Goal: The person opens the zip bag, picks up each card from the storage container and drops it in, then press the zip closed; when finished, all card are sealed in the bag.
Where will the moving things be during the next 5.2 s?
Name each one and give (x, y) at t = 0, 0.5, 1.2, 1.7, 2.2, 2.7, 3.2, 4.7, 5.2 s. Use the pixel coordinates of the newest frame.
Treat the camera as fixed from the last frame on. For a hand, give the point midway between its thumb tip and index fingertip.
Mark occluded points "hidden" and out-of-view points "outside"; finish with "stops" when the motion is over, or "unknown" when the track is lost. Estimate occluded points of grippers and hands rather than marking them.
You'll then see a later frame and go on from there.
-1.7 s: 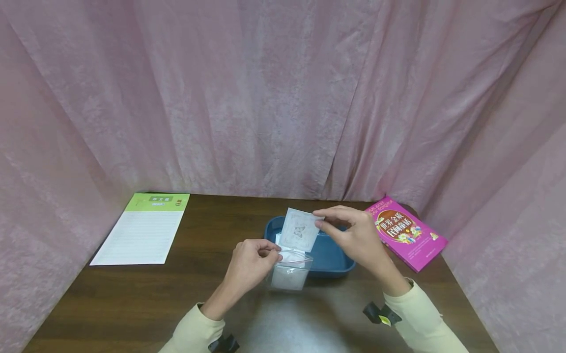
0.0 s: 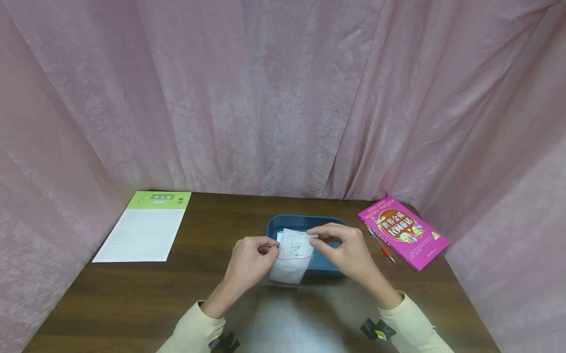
white card with small drawing: (294, 250) (296, 251) (291, 264) (289, 266) hidden hidden hidden hidden hidden
right hand: (306, 237) (307, 237) (303, 248) (302, 250) (304, 243) (302, 233) (299, 234) (300, 237) (302, 232)

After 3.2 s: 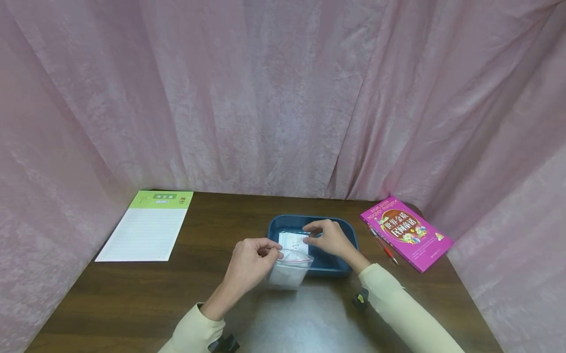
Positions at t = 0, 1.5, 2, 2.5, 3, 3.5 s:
white card with small drawing: (294, 243) (297, 244) (299, 244) (303, 239) (306, 231) (307, 227)
right hand: (301, 234) (302, 237) (304, 232) (309, 224) (315, 218) (321, 215)

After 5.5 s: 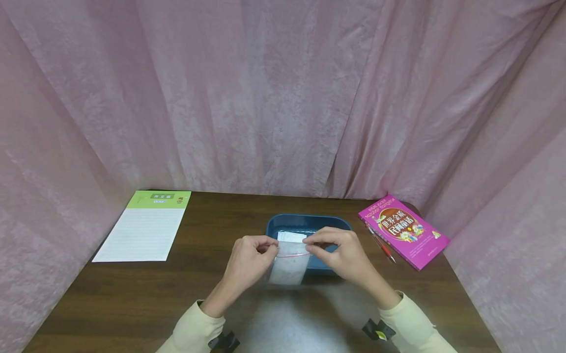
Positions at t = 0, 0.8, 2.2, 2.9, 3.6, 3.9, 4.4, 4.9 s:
right hand: (302, 245) (301, 251) (301, 232) (298, 238) (297, 240) (298, 237) (301, 232) (304, 225)

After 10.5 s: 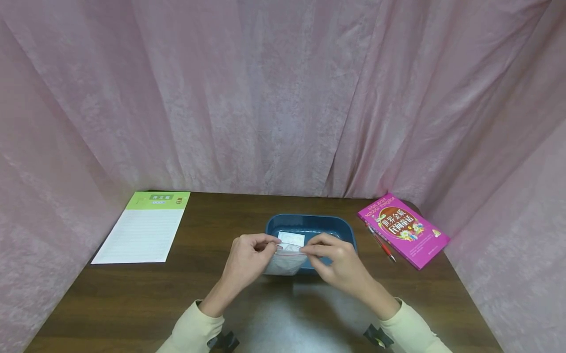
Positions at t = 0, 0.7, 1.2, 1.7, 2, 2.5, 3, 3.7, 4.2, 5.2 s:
right hand: (302, 252) (299, 257) (297, 258) (299, 252) (304, 238) (301, 230) (296, 234) (296, 240) (296, 241) (302, 231)

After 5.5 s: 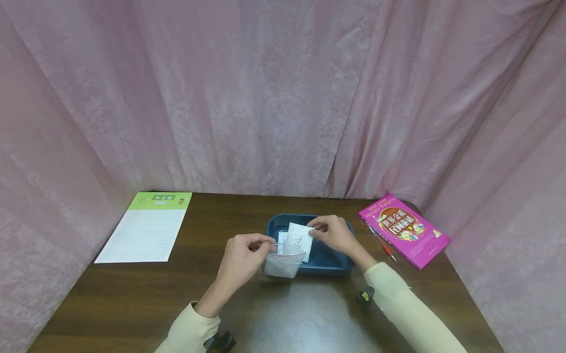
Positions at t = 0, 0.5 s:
white card with small drawing: (298, 241) (304, 232)
right hand: (306, 229) (313, 221)

